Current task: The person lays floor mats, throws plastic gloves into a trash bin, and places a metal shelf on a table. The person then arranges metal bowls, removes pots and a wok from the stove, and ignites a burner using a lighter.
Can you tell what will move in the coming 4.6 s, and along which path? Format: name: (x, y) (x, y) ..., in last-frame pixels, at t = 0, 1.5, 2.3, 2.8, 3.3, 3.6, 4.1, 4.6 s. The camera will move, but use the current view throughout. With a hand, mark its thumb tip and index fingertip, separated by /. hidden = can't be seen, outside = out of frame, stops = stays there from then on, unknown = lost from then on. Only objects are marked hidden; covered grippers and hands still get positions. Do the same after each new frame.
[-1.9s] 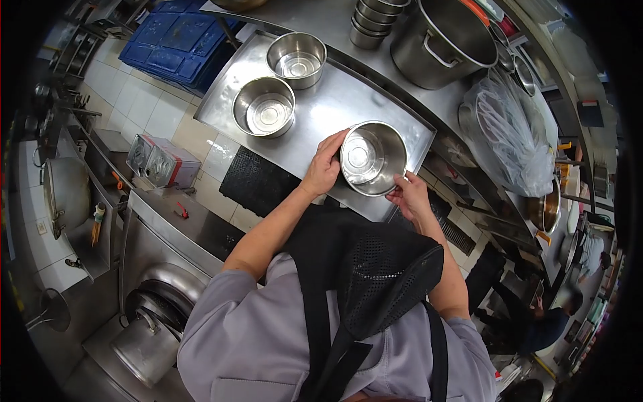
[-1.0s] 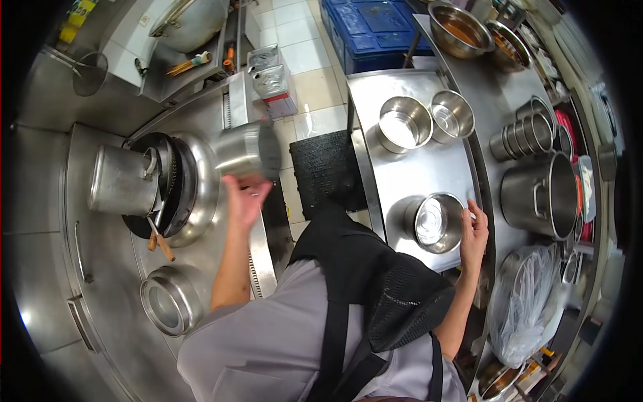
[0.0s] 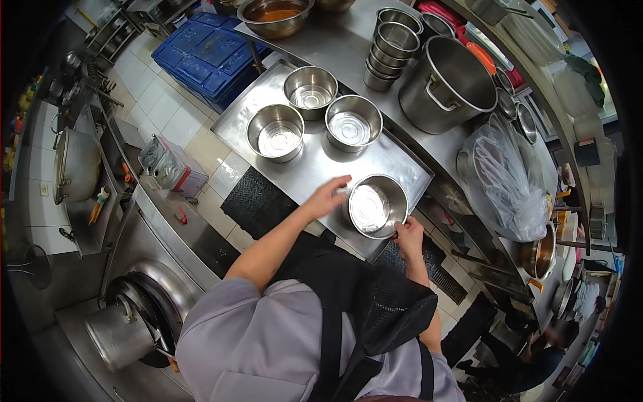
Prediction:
wide steel bowl: (377, 206) (172, 297) (328, 171) stops
wide steel bowl: hidden (370, 195) (406, 208) (332, 47) (340, 42) stops
left hand: (344, 198)/(351, 178) (178, 320)/(187, 296) (323, 205)/(315, 193) (272, 168)/(271, 153) (240, 112)/(242, 105) (272, 87)/(276, 78) (362, 80)/(359, 53) (392, 59)/(378, 27)
right hand: (396, 222)/(397, 219) (390, 186)/(399, 173) (422, 227)/(420, 222) (344, 66)/(343, 65) (338, 50)/(340, 57) (367, 73)/(369, 75) (386, 55)/(395, 47) (386, 49)/(395, 43)

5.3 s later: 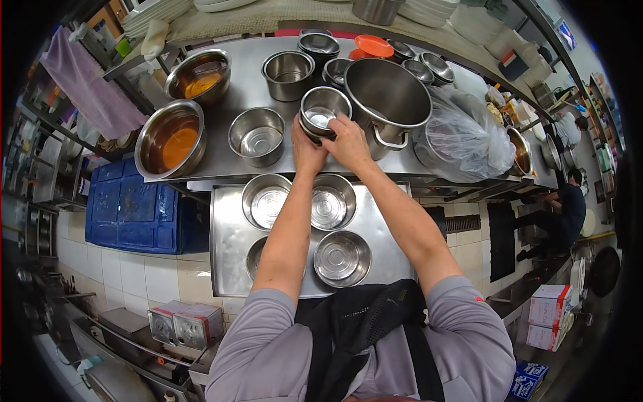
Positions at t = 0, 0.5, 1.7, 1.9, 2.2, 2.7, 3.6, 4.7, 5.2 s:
nested pair of small steel cups: (325, 111) (355, 58) (412, 149) (419, 152) stops
large steel stockpot: (387, 103) (387, 103) (387, 103) (387, 103) (387, 103) (387, 103) (408, 105) (473, 392) (452, 401)
left hand: (331, 140)/(297, 115) (331, 137)/(291, 114) (316, 166)/(292, 143) (315, 164)/(288, 142) (323, 163)/(293, 138) (311, 164)/(285, 143) (344, 188)/(328, 161) (481, 292)/(482, 287) (482, 275)/(481, 270)
right hand: (326, 141)/(329, 129) (363, 97)/(375, 87) (412, 166)/(421, 154) (397, 171)/(403, 158) (326, 151)/(328, 129) (421, 129)/(407, 144) (428, 151)/(428, 151) outside outside

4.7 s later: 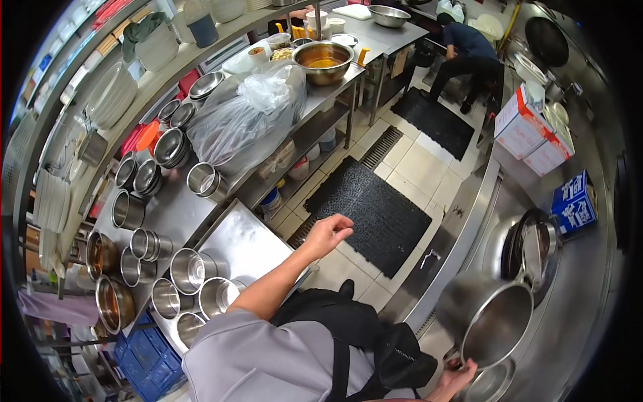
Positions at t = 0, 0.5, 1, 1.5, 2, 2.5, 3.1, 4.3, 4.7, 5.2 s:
small steel cup: (144, 243) (144, 243) (144, 243) (144, 243) (144, 243) (144, 243) (144, 243) (145, 215) (153, 218) (151, 204)
small steel cup: hidden hidden hidden hidden hidden hidden hidden (147, 216) (155, 218) (157, 206)
large steel stockpot: (484, 320) (483, 334) hidden hidden hidden (476, 340) stops
left hand: (349, 231)/(348, 224) (361, 203)/(358, 199) unknown
right hand: (471, 359)/(471, 354) (459, 358)/(456, 356) unknown

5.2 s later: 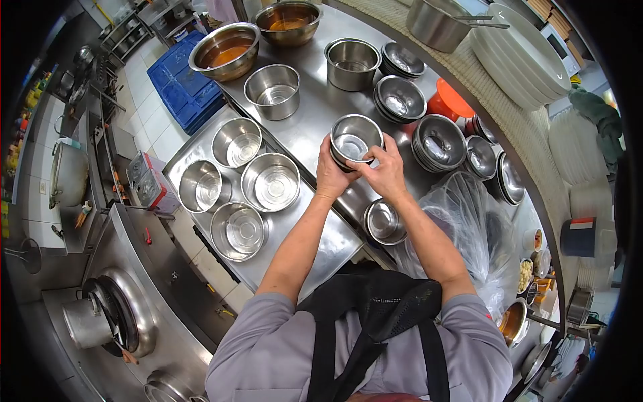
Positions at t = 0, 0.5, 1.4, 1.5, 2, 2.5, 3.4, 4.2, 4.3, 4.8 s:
small steel cup: (357, 139) (385, 105) (341, 104) (344, 105) stops
small steel cup: (353, 154) (345, 131) (311, 129) (311, 123) (301, 124) stops
small steel cup: hidden (355, 153) (355, 153) (355, 153) (354, 150) (357, 150) (360, 142) (377, 134) (374, 139) (379, 135)
small steel cup: hidden hidden hidden hidden hidden (355, 161) (356, 157) (332, 172) (332, 167) (336, 151)
left hand: (364, 172)/(328, 135) (364, 151)/(320, 119) (292, 131)/(316, 132) (295, 134)/(318, 137) (345, 173)/(325, 146) (364, 172)/(333, 142) (365, 167)/(336, 136) (305, 175)/(333, 181) (307, 173)/(335, 181) (328, 175)/(328, 177)
right hand: (351, 165)/(368, 157) (385, 132)/(402, 127) (362, 100)/(354, 115) (363, 104)/(356, 117) (356, 176)/(357, 172) (354, 170)/(358, 168) (359, 162)/(361, 160) (400, 133)/(392, 130) (394, 139)/(387, 136) (395, 148)/(395, 148)

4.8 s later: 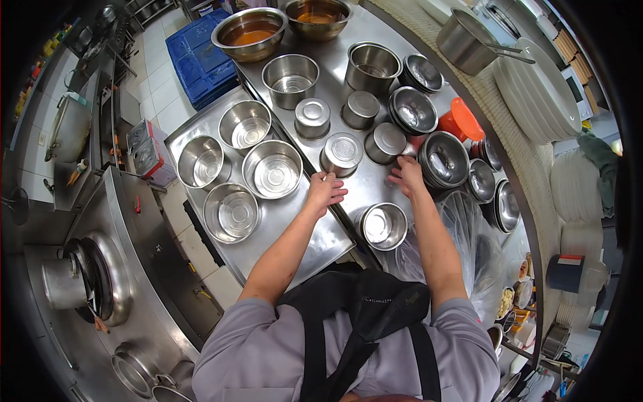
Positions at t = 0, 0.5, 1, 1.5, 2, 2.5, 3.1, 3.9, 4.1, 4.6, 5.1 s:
nested pair of small steel cups: (383, 226) (383, 226) (383, 226) (383, 226) (370, 222) (388, 191) stops
left hand: (332, 172)/(331, 174) (295, 158)/(294, 153) (359, 186)/(361, 175) (385, 165)/(395, 145) (362, 225)/(357, 212) (457, 282)/(456, 259) (462, 300)/(476, 285) outside outside outside outside
right hand: (400, 157)/(401, 157) (427, 194)/(428, 185) (450, 282)/(454, 276) (463, 338)/(466, 334) (494, 352)/(496, 348) (484, 371)/(485, 367) (437, 395)/(441, 389) outside outside outside outside

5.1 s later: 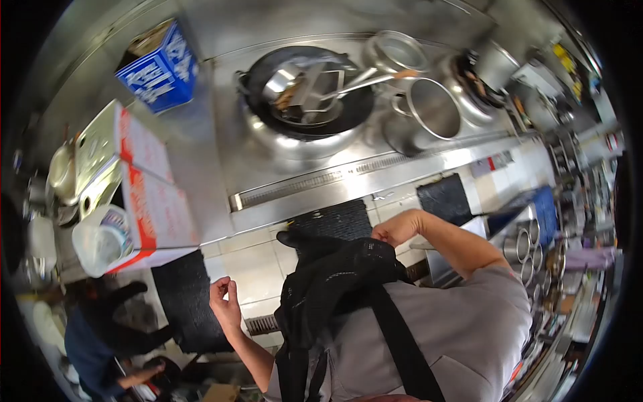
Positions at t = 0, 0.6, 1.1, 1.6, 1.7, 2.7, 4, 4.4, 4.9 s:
tall aluminium stockpot: (495, 65) (495, 65) (495, 65) (495, 65) (495, 65) (491, 60) (459, 93) (453, 90) (453, 90)
left hand: (232, 283)/(228, 281) (485, 204)/(482, 189) (514, 142)/(513, 140) (499, 107)/(489, 103) (497, 102)/(484, 99) (497, 105)/(493, 101) (460, 162)/(454, 163) (485, 129)/(480, 129) (489, 93)/(482, 92)
right hand: (382, 259)/(378, 261) (488, 251)/(479, 252) (522, 200)/(515, 199) (533, 141)/(531, 140) (534, 130)/(533, 129) (503, 87)/(500, 83) (489, 78)/(488, 70) (516, 78)/(514, 69) (508, 73)/(507, 70)

